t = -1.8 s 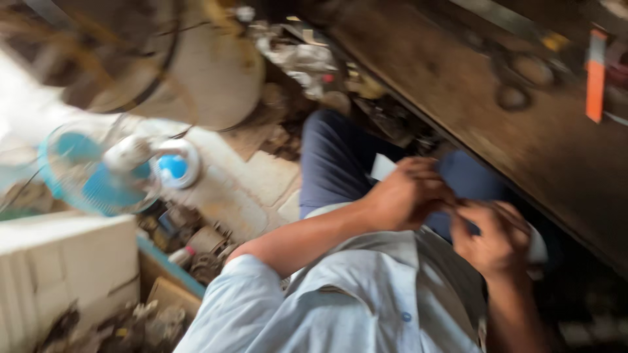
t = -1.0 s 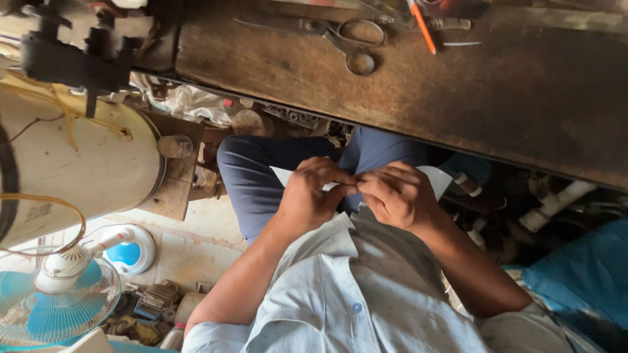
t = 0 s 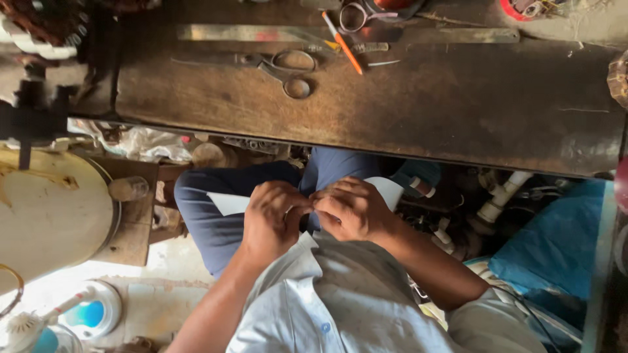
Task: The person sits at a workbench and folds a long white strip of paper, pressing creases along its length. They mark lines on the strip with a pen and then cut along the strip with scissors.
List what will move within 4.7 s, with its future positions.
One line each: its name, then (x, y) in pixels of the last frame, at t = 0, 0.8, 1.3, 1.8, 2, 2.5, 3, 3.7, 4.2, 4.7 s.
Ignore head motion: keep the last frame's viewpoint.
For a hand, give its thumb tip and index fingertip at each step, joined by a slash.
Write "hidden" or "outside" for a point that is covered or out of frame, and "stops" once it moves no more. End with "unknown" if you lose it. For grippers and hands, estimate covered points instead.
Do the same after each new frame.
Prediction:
long white paper strip: (378, 188) (366, 195) (220, 217) (218, 220) (219, 215) (225, 216) (224, 203) (219, 194) (211, 193) (202, 184)
left hand: (305, 207)/(305, 204) (300, 216)/(295, 212) (291, 212)/(292, 206) (291, 207)/(291, 206) (285, 216)/(291, 206) (301, 212)/(298, 210) (293, 210)/(294, 206) (294, 203)/(297, 200) (298, 197)/(295, 194) (280, 192)/(286, 186)
right hand: (317, 211)/(320, 207) (307, 211)/(308, 212) (307, 212)/(309, 206) (305, 211)/(307, 208) (304, 212)/(307, 208) (310, 215)/(312, 211) (308, 208)/(312, 205) (310, 199)/(312, 195) (311, 189)/(310, 191) (301, 189)/(301, 185)

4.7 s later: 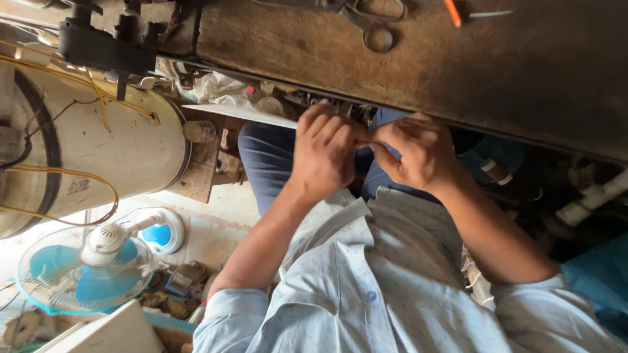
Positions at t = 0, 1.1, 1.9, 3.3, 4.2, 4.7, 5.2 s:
long white paper strip: (280, 122) (270, 137) (267, 137) (274, 150) (292, 147) (297, 138) (285, 148)
left hand: (353, 141)/(363, 136) (357, 145)/(353, 140) (341, 149)/(344, 139) (360, 159)/(355, 150) (371, 153)/(371, 144) (366, 160)/(372, 144) (371, 159)/(373, 150)
right hand: (376, 141)/(378, 137) (377, 143)/(376, 142) (361, 140)/(365, 138) (378, 142)/(385, 143) (388, 141)/(397, 149) (383, 143)/(393, 139) (390, 148)/(395, 150)

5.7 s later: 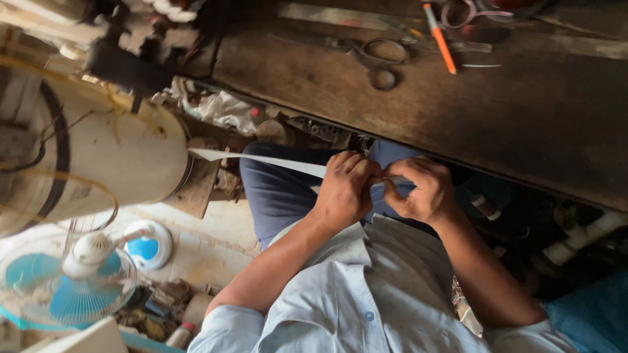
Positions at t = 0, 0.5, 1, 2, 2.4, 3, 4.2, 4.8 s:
long white paper strip: (306, 169) (304, 166) (300, 165) (309, 165) (309, 154) (305, 172) (297, 161) (300, 173)
left hand: (376, 180)/(378, 174) (382, 186)/(381, 179) (376, 176)/(376, 175) (384, 184)/(380, 179) (383, 180)/(383, 179) (390, 194)/(388, 187) (386, 196)/(390, 181) (388, 195)/(393, 181)
right hand: (389, 179)/(391, 172) (404, 186)/(405, 183) (388, 179)/(392, 175) (395, 188)/(397, 184) (395, 182)/(400, 177) (400, 192)/(402, 191) (411, 183)/(414, 181) (413, 183)/(419, 183)

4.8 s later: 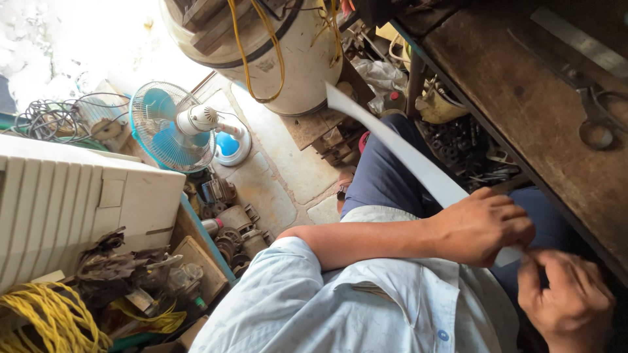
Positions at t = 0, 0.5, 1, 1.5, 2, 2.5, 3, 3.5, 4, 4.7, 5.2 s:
long white paper strip: (427, 175) (501, 133) (536, 196) (496, 108) (499, 110) (506, 111) (496, 103) (499, 113) (526, 126) (531, 142) (527, 144)
large metal scissors: (583, 86) (583, 86) (583, 86) (583, 86) (572, 78) (610, 161) outside outside stops
long steel ruler: (584, 44) (584, 44) (584, 44) (584, 44) (584, 44) (584, 44) outside outside outside stops
left hand: (503, 249)/(521, 241) (534, 299)/(536, 289) (562, 194)/(574, 149) (525, 170)/(534, 121) (529, 171)/(542, 124) (528, 170)/(544, 122) (515, 172)/(531, 127) (522, 176)/(535, 131) (529, 193)/(554, 147) (535, 188)/(552, 138) (537, 189)/(554, 139)
right hand: (533, 257)/(540, 262) (541, 300)/(551, 291) (537, 305)/(537, 303) (601, 189)/outside (558, 102)/(586, 75) (606, 184)/outside outside outside outside outside outside

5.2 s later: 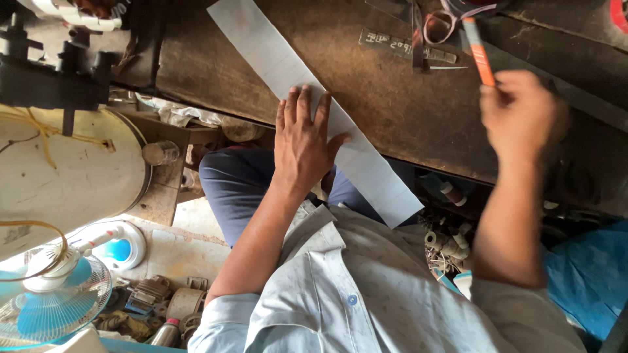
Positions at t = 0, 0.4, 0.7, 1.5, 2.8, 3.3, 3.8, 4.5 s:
long white paper strip: (312, 108) (312, 106) (312, 104) (310, 108) (329, 94) (328, 83) (337, 105) (335, 117)
orange pen: (479, 53) (516, 53) stops
flat metal blade with writing: (404, 46) (404, 46) (416, 63) (474, 87) stops
thin pointed knife blade: (418, 41) (418, 41) (418, 41) hidden hidden (433, 98) (436, 99) (442, 102)
small white paper sliver: (448, 68) (448, 68) (442, 81) (447, 173) hidden hidden hidden hidden
left hand: (347, 136)/(325, 91) (347, 137)/(325, 90) (347, 137)/(323, 91) (348, 140)/(325, 91) (354, 119)/(337, 76) (360, 115)/(346, 72) (358, 129)/(340, 91) (355, 136)/(340, 90)
right hand: (492, 95)/(501, 87) (458, 97)/(467, 78) (438, 110)/(448, 82) (475, 146)/(477, 135) (401, 114)/(398, 106) (422, 101)/(407, 86) (439, 121)/(435, 119) (463, 97)/(439, 76)

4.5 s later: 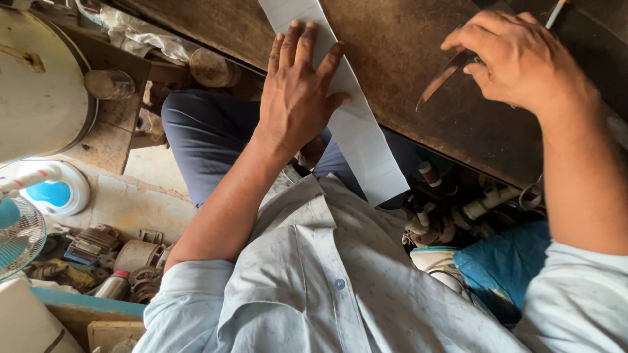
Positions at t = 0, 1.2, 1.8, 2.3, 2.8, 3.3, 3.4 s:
long white paper strip: (329, 74) (326, 66) (332, 68) (329, 59) (328, 62) (343, 75) (346, 87)
thin pointed knife blade: (446, 75) (366, 37) (350, 41) (350, 50) (331, 17) (346, 29) (360, 56)
left hand: (347, 100)/(340, 42) (348, 98)/(343, 45) (351, 99)/(348, 44) (352, 97)/(348, 45) (352, 101)/(348, 54) (367, 121)/(341, 35) (378, 152)/(356, 64)
right hand: (466, 73)/(449, 45) (383, 34)/(371, 35) (344, 38)/(352, 35) (354, 36)/(361, 39) (332, 4)/(340, 4) (330, 19)/(339, 14) (353, 48)/(361, 45)

